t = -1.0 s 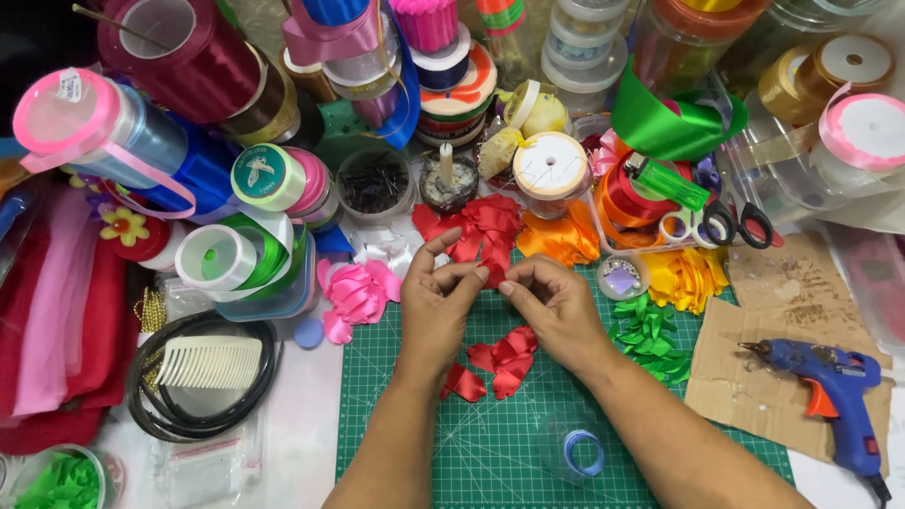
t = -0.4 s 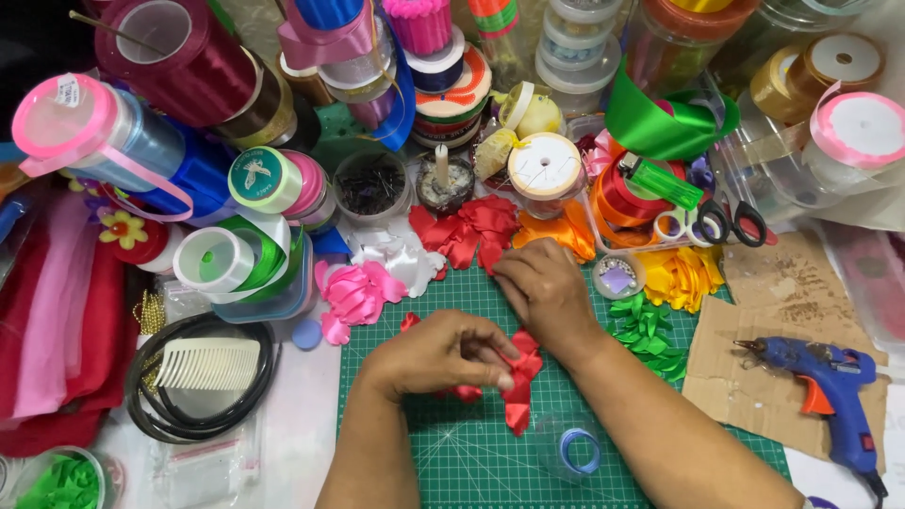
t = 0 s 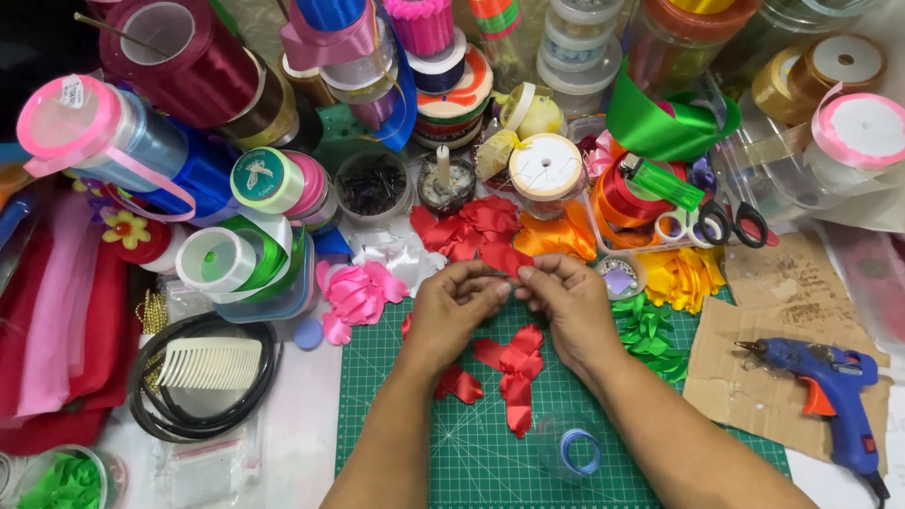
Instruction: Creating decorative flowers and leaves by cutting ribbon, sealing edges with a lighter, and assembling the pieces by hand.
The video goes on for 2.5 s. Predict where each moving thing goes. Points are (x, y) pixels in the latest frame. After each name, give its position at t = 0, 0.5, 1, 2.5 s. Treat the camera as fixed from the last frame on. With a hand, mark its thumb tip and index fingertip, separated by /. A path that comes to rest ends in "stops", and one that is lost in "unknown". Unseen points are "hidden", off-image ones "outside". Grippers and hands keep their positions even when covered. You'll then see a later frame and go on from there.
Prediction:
red ribbon petal: (502, 262) (485, 285) (492, 274) (503, 286)
left hand: (506, 287)/(498, 269) (478, 271)/(477, 272) (501, 282)/(490, 264) (513, 297)/(510, 278)
right hand: (521, 272)/(522, 264) (506, 294)/(493, 275) (502, 287)/(497, 283) (507, 287)/(513, 290)

